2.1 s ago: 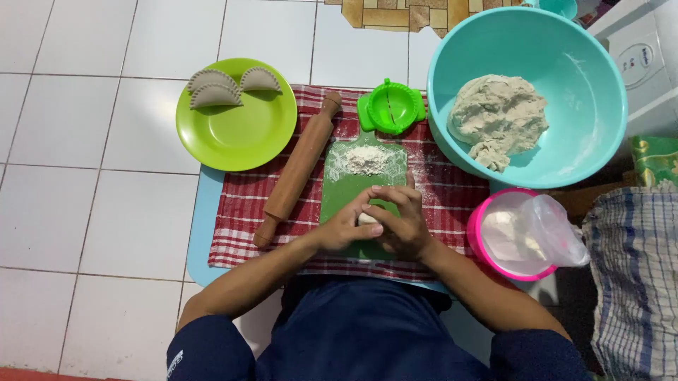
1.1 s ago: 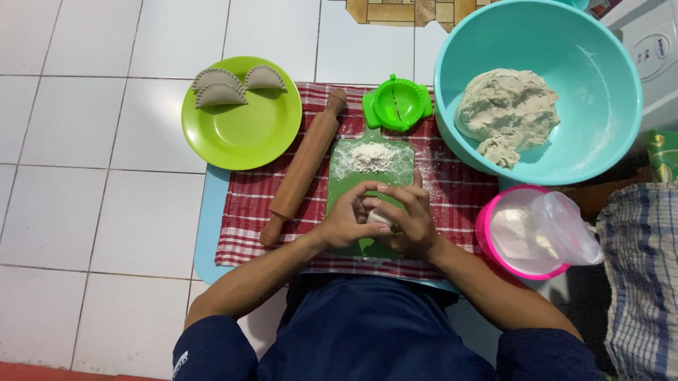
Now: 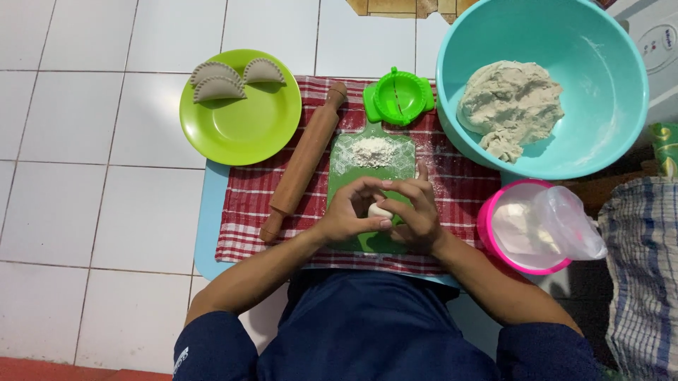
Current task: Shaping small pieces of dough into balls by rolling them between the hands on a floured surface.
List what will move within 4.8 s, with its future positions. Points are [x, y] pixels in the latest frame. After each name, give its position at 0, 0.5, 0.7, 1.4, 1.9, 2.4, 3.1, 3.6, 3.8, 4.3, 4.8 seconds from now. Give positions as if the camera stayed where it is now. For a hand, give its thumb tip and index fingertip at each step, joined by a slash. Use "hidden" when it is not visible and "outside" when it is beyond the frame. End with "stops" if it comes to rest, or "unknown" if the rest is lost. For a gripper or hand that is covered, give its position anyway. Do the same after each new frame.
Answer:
left hand: [391, 226]/[389, 186] [392, 216]/[387, 181] [385, 203]/[384, 182] [385, 209]/[376, 201] [389, 216]/[384, 193] [385, 218]/[390, 185] [388, 224]/[391, 189] [389, 234]/[395, 195] [392, 238]/[397, 189] [390, 230]/[391, 184] [385, 218]/[391, 187]
right hand: [376, 219]/[377, 203] [375, 213]/[378, 197] [374, 207]/[379, 194] [370, 211]/[369, 190] [368, 215]/[372, 192] [370, 217]/[373, 198] [375, 218]/[369, 206] [374, 227]/[373, 205] stops

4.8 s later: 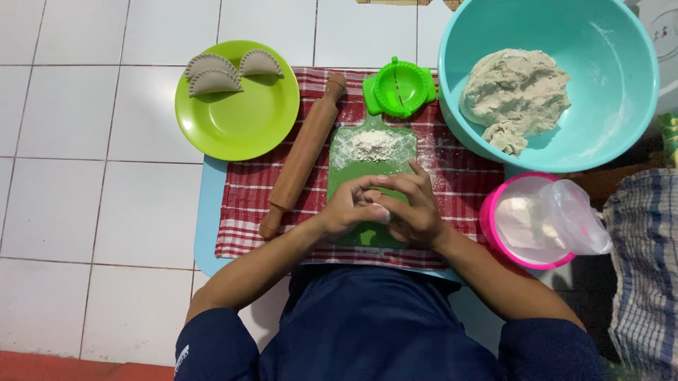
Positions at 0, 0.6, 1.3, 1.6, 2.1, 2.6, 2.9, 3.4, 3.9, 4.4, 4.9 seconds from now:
left hand: [386, 213]/[391, 181] [387, 215]/[390, 183] [385, 214]/[385, 177] [385, 203]/[385, 178] [388, 206]/[390, 195] [390, 209]/[393, 205] [394, 222]/[398, 199] [389, 210]/[389, 194] [392, 220]/[395, 199] [392, 214]/[391, 190] [395, 223]/[393, 204]
right hand: [376, 213]/[374, 198] [372, 209]/[375, 192] [377, 208]/[370, 195] [368, 207]/[373, 186] [369, 208]/[377, 183] [378, 208]/[377, 190] [380, 216]/[374, 202] [380, 209]/[376, 197] [381, 212]/[375, 200] [380, 212]/[377, 185] [380, 216]/[374, 195]

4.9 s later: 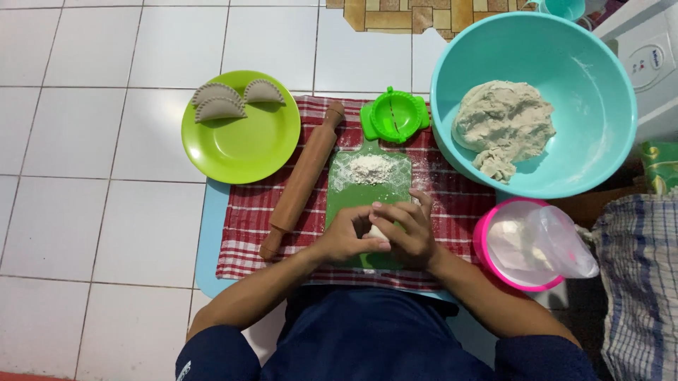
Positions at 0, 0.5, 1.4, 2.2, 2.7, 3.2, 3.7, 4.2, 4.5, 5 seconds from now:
left hand: [392, 246]/[390, 228] [391, 247]/[392, 228] [384, 233]/[385, 212] [384, 226]/[385, 210] [387, 238]/[388, 217] [384, 251]/[384, 237] [382, 247]/[387, 221] [384, 248]/[387, 232] [386, 261]/[383, 239] [386, 252]/[392, 229]
right hand: [377, 240]/[372, 218] [377, 241]/[370, 225] [400, 239]/[431, 176] [371, 235]/[373, 219] [373, 235]/[370, 217] [368, 247]/[364, 230] [370, 238]/[377, 212] [370, 243]/[365, 224] [363, 248]/[369, 228] [370, 240]/[370, 227]

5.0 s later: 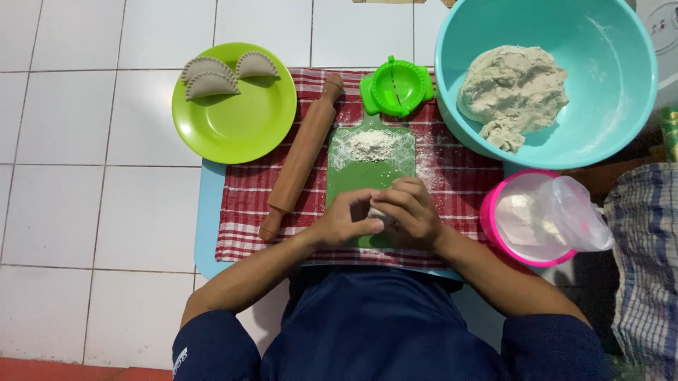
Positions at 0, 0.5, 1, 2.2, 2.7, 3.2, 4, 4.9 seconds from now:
left hand: [388, 230]/[394, 206] [387, 236]/[389, 208] [386, 225]/[388, 212] [384, 220]/[382, 202] [384, 221]/[380, 211] [385, 223]/[387, 191] [384, 221]/[388, 193] [387, 226]/[386, 203]

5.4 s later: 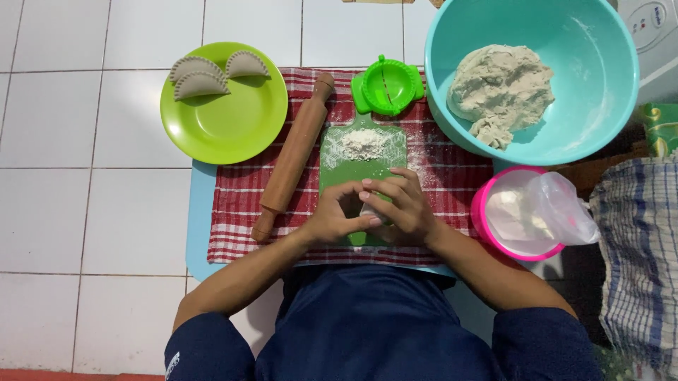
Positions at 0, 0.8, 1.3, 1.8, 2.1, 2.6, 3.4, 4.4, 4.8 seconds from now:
small piece of white dough: [372, 214] [365, 204] [363, 200] [361, 196] [359, 194] [360, 199] [368, 202] stops
left hand: [377, 220]/[373, 200] [371, 210]/[374, 199] [371, 214]/[370, 206] [371, 211]/[369, 205] [368, 201]/[367, 184] [374, 201]/[371, 189] [377, 211]/[372, 166] [374, 212]/[371, 167] [377, 215]/[374, 171]
right hand: [360, 216]/[360, 196] [368, 230]/[370, 188] [360, 209]/[374, 187] [338, 177]/[337, 184] [371, 200]/[349, 163] [354, 206]/[354, 186] [366, 208]/[366, 193] [355, 221]/[355, 188] [366, 210]/[363, 189]

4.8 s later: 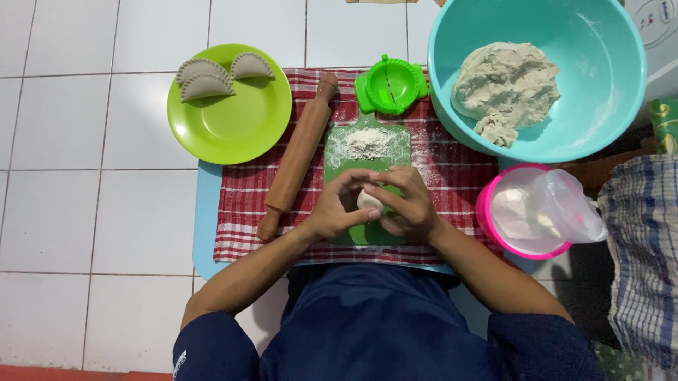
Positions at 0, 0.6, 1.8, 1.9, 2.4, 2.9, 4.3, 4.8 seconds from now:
small piece of white dough: [370, 202] [367, 205] [377, 189] [375, 187] [377, 190] [379, 196] [373, 193] [375, 191]
left hand: [381, 214]/[377, 171] [379, 211]/[375, 175] [373, 193]/[377, 173] [369, 188]/[375, 171] [371, 195]/[375, 179] [374, 198]/[376, 187] [370, 188]/[370, 182] [370, 188]/[368, 188]
right hand: [369, 209]/[366, 188] [366, 207]/[362, 194] [376, 192]/[376, 177] [376, 190]/[379, 167] [372, 204]/[380, 187] [379, 191]/[384, 199] [374, 189]/[376, 191] [375, 187]/[378, 194]

